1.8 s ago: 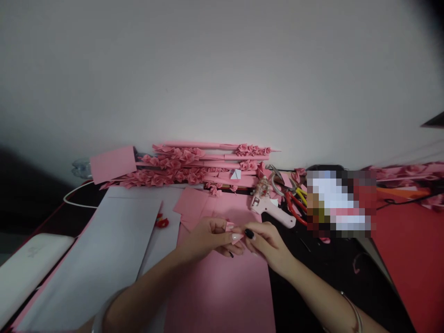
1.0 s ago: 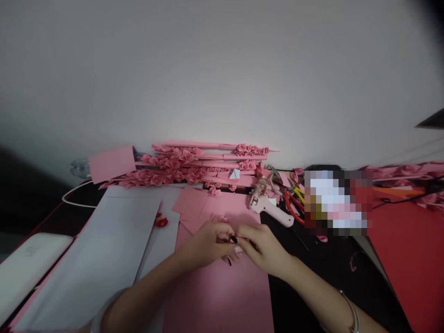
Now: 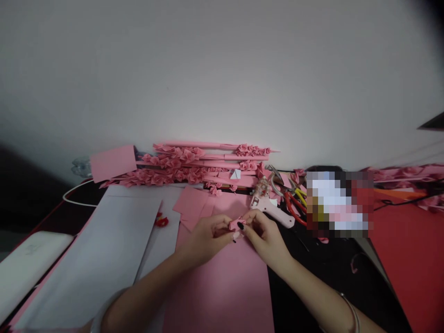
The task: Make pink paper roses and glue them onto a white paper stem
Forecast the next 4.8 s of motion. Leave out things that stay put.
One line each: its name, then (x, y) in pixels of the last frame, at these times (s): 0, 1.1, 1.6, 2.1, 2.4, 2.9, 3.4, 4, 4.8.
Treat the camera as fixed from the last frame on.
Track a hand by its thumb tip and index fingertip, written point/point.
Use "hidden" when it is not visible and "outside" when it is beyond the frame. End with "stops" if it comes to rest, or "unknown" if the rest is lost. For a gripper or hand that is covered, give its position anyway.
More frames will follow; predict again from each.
right hand: (243, 224)/(242, 226) (243, 225)/(243, 228) (239, 230)/(250, 244) (239, 229)/(250, 243) (241, 228)/(253, 242) (241, 228)/(249, 244) (241, 229)/(251, 244) (243, 230)/(233, 219) (241, 225)/(239, 224)

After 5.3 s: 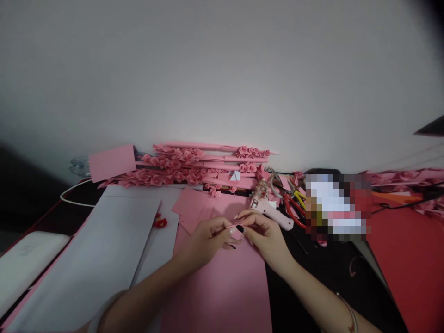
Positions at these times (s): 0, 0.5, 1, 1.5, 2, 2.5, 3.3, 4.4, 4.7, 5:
small folded pink paper rose: (235, 231) (230, 227) (231, 225) (237, 242) (236, 238) (236, 236) (238, 241) (239, 240) (236, 226) (234, 224)
left hand: (236, 230)/(235, 236) (231, 221)/(233, 227) (235, 225)/(234, 227) (239, 245)/(238, 252) (235, 239)/(237, 250) (234, 237)/(231, 249) (240, 241)/(239, 251) (243, 242)/(244, 253) (235, 229)/(237, 239) (233, 227)/(236, 238)
right hand: (240, 226)/(239, 228) (244, 234)/(231, 227) (245, 236)/(231, 227) (239, 233)/(244, 243) (240, 234)/(229, 224) (241, 232)/(230, 221) (249, 231)/(232, 236) (241, 230)/(248, 245) (256, 216)/(248, 224) (252, 221)/(240, 222)

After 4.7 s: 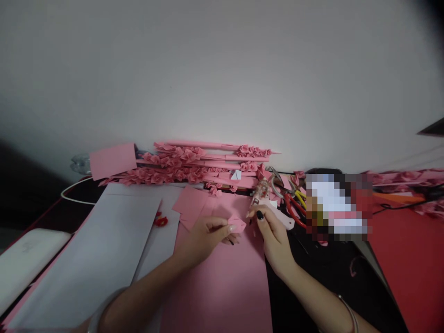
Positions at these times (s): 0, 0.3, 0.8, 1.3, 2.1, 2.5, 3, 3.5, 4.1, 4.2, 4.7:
small folded pink paper rose: (237, 225) (235, 223) (236, 224) (233, 223) (239, 241) (240, 232) (239, 239) (241, 234) (235, 224) stops
left hand: (235, 228)/(238, 238) (233, 225)/(236, 236) (238, 226)/(239, 237) (238, 225)/(237, 234) (244, 242)/(244, 253) (238, 236)/(235, 248) (229, 251)/(230, 252) (235, 247)/(235, 236) (234, 224)/(240, 226) (235, 225)/(240, 230) (237, 224)/(245, 230)
right hand: (257, 215)/(249, 223) (253, 220)/(241, 221) (254, 222)/(237, 220) (249, 232)/(234, 222) (239, 230)/(249, 246) (246, 222)/(254, 239) (234, 242)/(251, 253) (243, 228)/(253, 245) (245, 226)/(243, 225) (245, 228)/(239, 218) (245, 229)/(235, 219)

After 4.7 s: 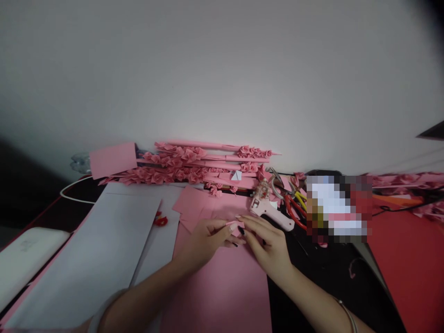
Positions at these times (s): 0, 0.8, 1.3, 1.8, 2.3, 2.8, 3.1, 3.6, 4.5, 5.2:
small folded pink paper rose: (235, 228) (230, 225) (236, 240) (240, 241) (239, 245) (238, 242) (239, 243) (241, 256) (239, 236) (231, 228)
left hand: (238, 225)/(245, 231) (234, 219)/(233, 229) (243, 243)/(238, 250) (242, 243)/(233, 257) (241, 248)/(235, 263) (244, 242)/(234, 256) (244, 243)/(235, 258) (240, 256)/(238, 268) (240, 237)/(235, 251) (236, 226)/(234, 241)
right hand: (245, 230)/(235, 219) (239, 241)/(228, 218) (239, 234)/(244, 243) (243, 227)/(239, 232) (237, 235)/(237, 241) (252, 239)/(235, 243) (251, 229)/(239, 237) (236, 240)/(249, 254) (248, 220)/(242, 233) (246, 233)/(229, 222)

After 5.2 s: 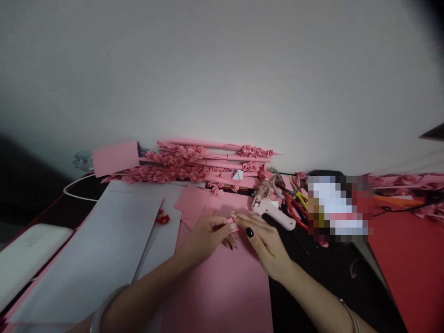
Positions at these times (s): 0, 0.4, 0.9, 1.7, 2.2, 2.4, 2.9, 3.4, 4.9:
small folded pink paper rose: (233, 226) (234, 226) (241, 237) (237, 225) (236, 223) (237, 224) (237, 230) (237, 231) (237, 233)
left hand: (238, 224)/(236, 239) (240, 226)/(238, 239) (243, 238)/(238, 251) (237, 226)/(237, 228) (235, 226)/(241, 226) (233, 226)/(240, 224) (236, 229)/(234, 236) (235, 227)/(232, 235) (235, 234)/(230, 241)
right hand: (248, 231)/(231, 220) (249, 228)/(232, 222) (242, 229)/(247, 243) (245, 222)/(245, 225) (244, 222)/(244, 223) (244, 222)/(245, 222) (242, 227)/(244, 230) (240, 226)/(243, 229) (242, 228)/(254, 245)

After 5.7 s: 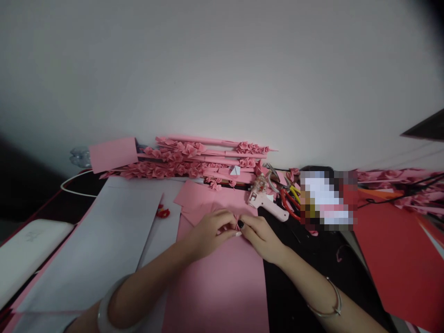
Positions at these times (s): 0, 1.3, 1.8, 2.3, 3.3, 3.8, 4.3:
right hand: (240, 224)/(246, 236) (244, 232)/(245, 240) (242, 234)/(240, 241) (243, 236)/(242, 241) (240, 227)/(241, 231) (239, 232)/(242, 236) (239, 227)/(240, 231)

